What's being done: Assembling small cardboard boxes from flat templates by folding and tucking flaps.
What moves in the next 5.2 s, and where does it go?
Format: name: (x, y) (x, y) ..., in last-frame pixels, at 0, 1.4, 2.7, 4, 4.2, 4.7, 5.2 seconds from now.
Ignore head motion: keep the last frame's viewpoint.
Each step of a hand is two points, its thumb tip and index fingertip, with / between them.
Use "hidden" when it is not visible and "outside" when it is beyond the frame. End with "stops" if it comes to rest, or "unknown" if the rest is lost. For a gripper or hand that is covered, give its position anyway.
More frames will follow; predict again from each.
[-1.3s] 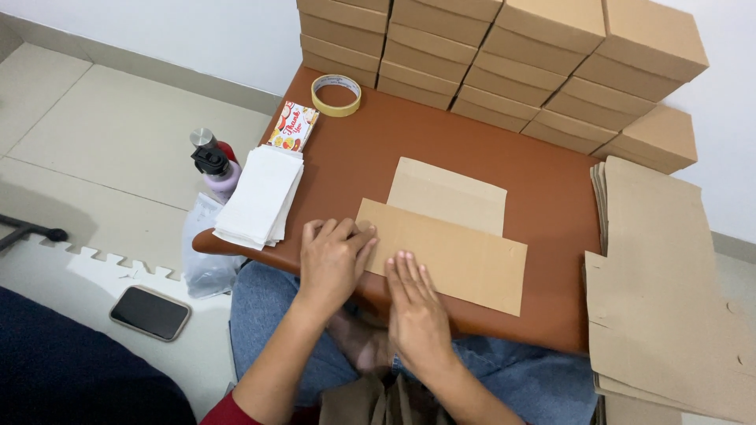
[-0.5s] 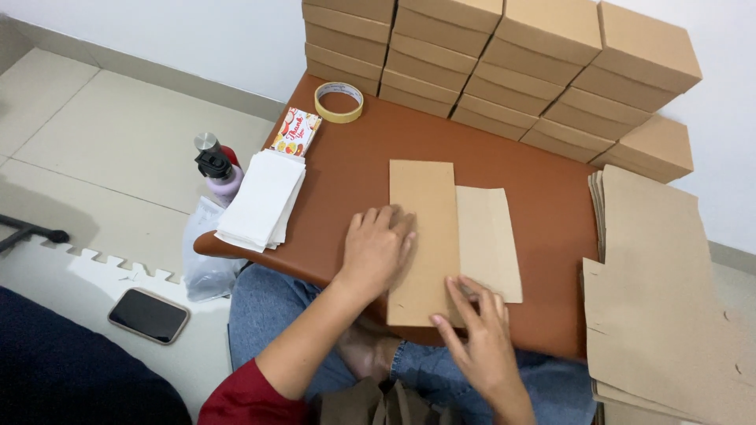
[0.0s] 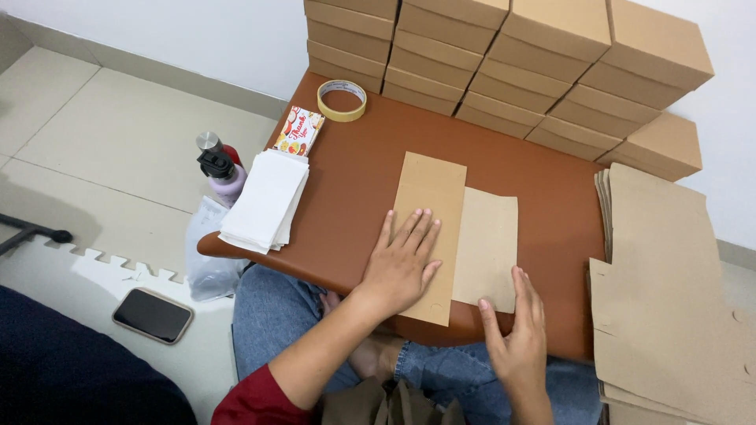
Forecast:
brown cardboard box template: (449, 241) (442, 232) (453, 238) (447, 240) (439, 234) (466, 193) (477, 203)
left hand: (440, 261)/(433, 220) (460, 316)/(462, 268) (409, 286)/(435, 261) (424, 282)/(415, 221) (410, 299)/(420, 245) (475, 305)/(491, 290) (422, 250)/(435, 240)
right hand: (485, 305)/(517, 275) (473, 306)/(482, 288) (428, 306)/(440, 265) (488, 290)/(489, 279) (522, 257)/(520, 258) (534, 172)/(573, 157) (526, 288)/(519, 278)

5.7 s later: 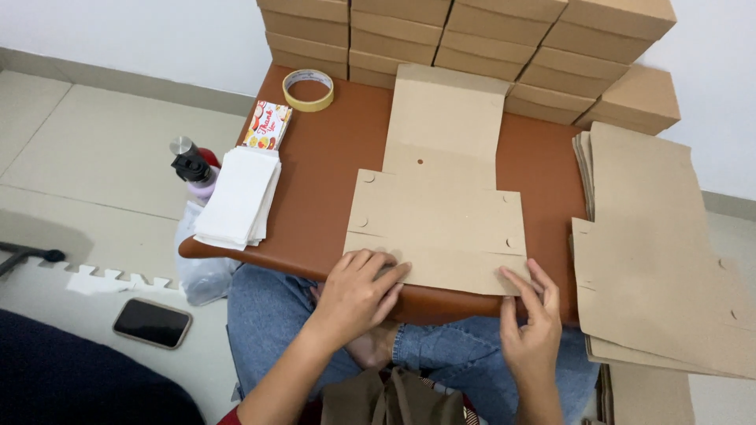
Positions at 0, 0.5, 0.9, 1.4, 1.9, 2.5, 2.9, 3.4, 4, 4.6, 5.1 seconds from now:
brown cardboard box template: (439, 191) (445, 192) (445, 190) (442, 189) (448, 188) (445, 187) (444, 180) (449, 179) (447, 177) (441, 229) (443, 217)
left hand: (396, 286)/(405, 264) (414, 288)/(418, 264) (381, 276)/(356, 257) (400, 305)/(387, 262) (412, 270)/(416, 257) (415, 261)/(374, 215) (411, 268)/(420, 222) (428, 256)/(424, 217) (431, 257)/(423, 183) (411, 250)/(410, 235) (415, 236)/(416, 199)
right hand: (508, 304)/(504, 273) (448, 309)/(460, 271) (462, 278)/(464, 248) (457, 278)/(463, 249) (469, 280)/(472, 253) (460, 281)/(520, 242) (464, 285)/(475, 248) (462, 269)/(468, 231) (455, 271)/(472, 191) (463, 275)/(460, 254) (465, 251)/(476, 223)

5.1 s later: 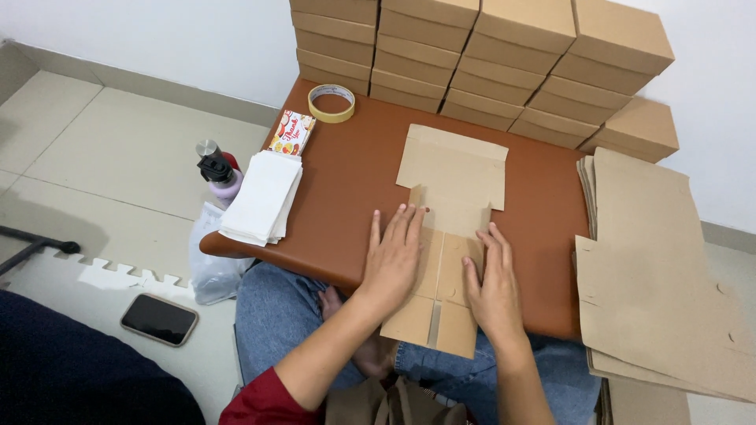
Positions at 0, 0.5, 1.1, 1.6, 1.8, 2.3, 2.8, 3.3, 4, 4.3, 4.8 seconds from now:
brown cardboard box template: (446, 227) (447, 229) (451, 229) (450, 222) (452, 223) (448, 224) (449, 225) (466, 213) (434, 194) (429, 193) (450, 196)
left hand: (419, 244)/(421, 209) (423, 231)/(423, 215) (430, 209)/(431, 178) (430, 170)/(434, 156) (427, 153)/(433, 145) (426, 160)/(429, 143) (432, 169)/(431, 150) (416, 164)/(403, 143) (397, 209)/(385, 182) (475, 240)/(488, 217) (484, 264)/(484, 263)
right hand: (467, 260)/(477, 233) (484, 236)/(472, 215) (479, 223)/(481, 194) (474, 181)/(473, 173) (496, 175)/(486, 161) (483, 172)/(478, 161) (484, 174)/(479, 151) (506, 168)/(512, 151) (542, 276)/(554, 248) (537, 271)/(541, 266) (512, 262)/(511, 262)

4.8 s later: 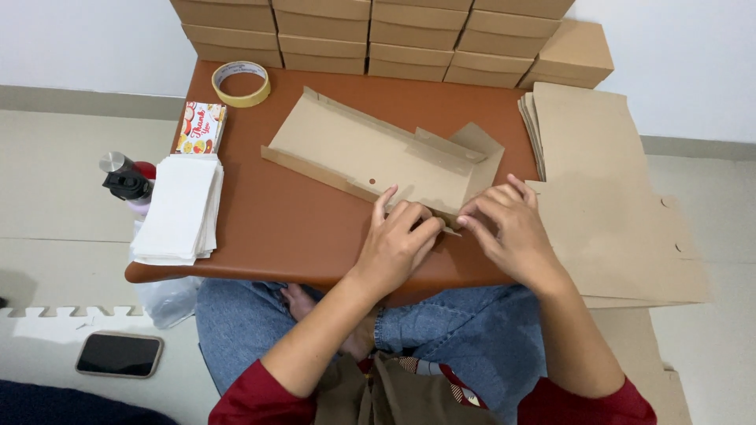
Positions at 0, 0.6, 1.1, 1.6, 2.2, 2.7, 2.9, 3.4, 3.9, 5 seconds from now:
brown cardboard box template: (387, 163) (387, 161) (386, 158) (382, 156) (383, 162) (382, 174) (398, 189) (404, 180) (402, 182) (411, 188)
left hand: (435, 228)/(434, 227) (437, 230)/(427, 240) (437, 231)/(426, 241) (439, 228)/(428, 236) (439, 246)/(448, 219) (411, 250)/(425, 255) (374, 254)/(388, 260) (416, 274)/(415, 278) (379, 278)/(380, 276) (379, 249)/(374, 251)
right hand: (464, 220)/(463, 220) (457, 222)/(457, 223) (459, 220)/(454, 219) (458, 225)/(453, 225) (460, 218)/(448, 218) (492, 198)/(462, 186) (515, 212)/(481, 210) (438, 259)/(433, 247) (444, 258)/(439, 244) (391, 251)/(393, 264)

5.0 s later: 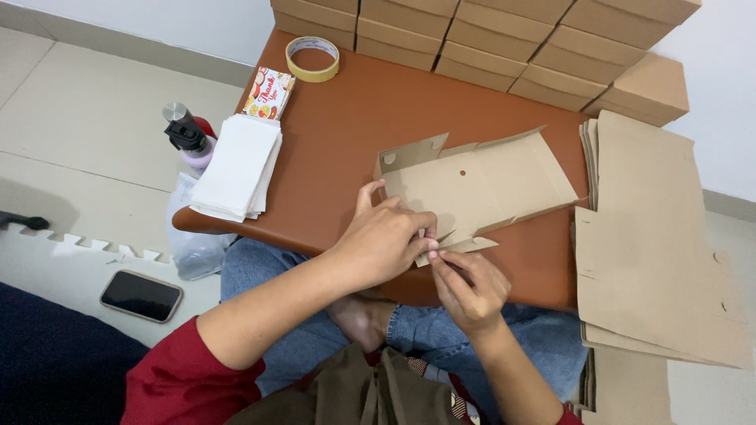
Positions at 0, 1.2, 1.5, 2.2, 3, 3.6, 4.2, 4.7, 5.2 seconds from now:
brown cardboard box template: (472, 191) (474, 189) (470, 192) (472, 193) (472, 191) (443, 200) (442, 201) (434, 197) (435, 198)
left hand: (427, 245)/(421, 246) (419, 244)/(423, 247) (416, 243)/(412, 247) (413, 250)/(401, 251) (441, 251)/(455, 232) (400, 246)/(401, 243) (395, 246)/(395, 242) (408, 249)/(403, 248) (412, 249)/(408, 258)
right hand: (438, 249)/(438, 262) (433, 256)/(434, 262) (424, 272)/(439, 238) (431, 265)/(434, 263) (518, 237)/(495, 212) (473, 257)/(467, 246) (479, 262)/(478, 257) (446, 248)/(436, 231) (429, 244)/(427, 243)

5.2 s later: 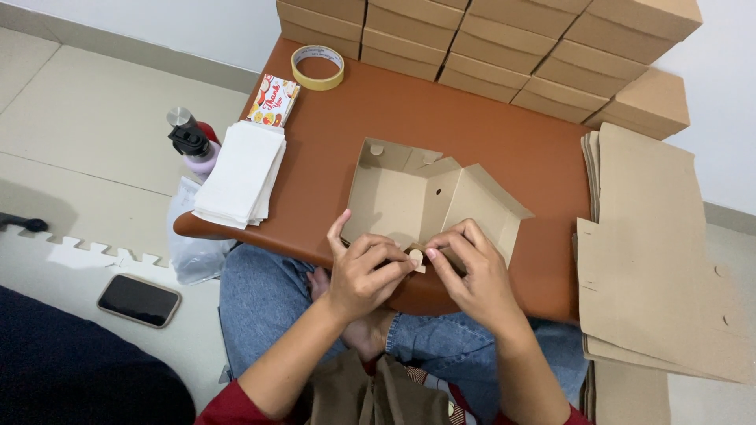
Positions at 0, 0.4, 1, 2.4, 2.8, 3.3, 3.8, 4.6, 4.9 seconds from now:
brown cardboard box template: (437, 207) (437, 208) (430, 203) (446, 203) (442, 205) (455, 215) (446, 208) (457, 216) (453, 211)
left hand: (414, 257)/(409, 266) (415, 255)/(409, 265) (411, 251)/(408, 252) (427, 261)/(417, 267) (434, 256)/(430, 254) (390, 216)/(405, 210) (457, 244)/(456, 250) (369, 216)/(393, 216) (416, 256)/(413, 251)
right hand: (431, 253)/(428, 252) (430, 253)/(429, 253) (419, 280)/(427, 252) (439, 246)/(431, 255) (444, 265)/(441, 257) (494, 251)/(487, 252) (482, 248)/(483, 248) (514, 228)/(502, 227) (533, 244)/(514, 227)

